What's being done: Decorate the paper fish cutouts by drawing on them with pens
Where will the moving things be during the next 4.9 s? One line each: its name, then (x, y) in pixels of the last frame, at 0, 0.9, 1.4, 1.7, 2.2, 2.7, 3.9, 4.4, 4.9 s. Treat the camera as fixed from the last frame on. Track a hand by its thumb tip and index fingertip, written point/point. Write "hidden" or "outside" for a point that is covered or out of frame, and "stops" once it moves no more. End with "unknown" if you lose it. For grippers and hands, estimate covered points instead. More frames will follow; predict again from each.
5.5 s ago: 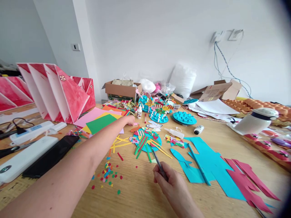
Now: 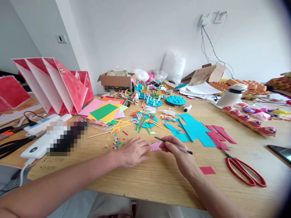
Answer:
left hand: (147, 158)/(151, 150) (147, 153)/(156, 148) stops
right hand: (165, 142)/(163, 142) (159, 145)/(160, 148) (157, 145)/(158, 148) (158, 146)/(158, 148) (156, 146)/(158, 148) (158, 147)/(159, 149) (159, 148)/(158, 148) stops

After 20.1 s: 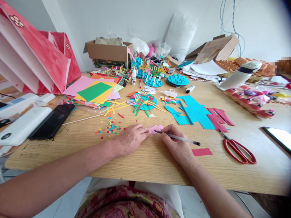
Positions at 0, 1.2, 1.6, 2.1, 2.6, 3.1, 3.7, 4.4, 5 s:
clear pen with black ends: (177, 137) (175, 137) (174, 136) (173, 136) (174, 137) (178, 132) (173, 132) stops

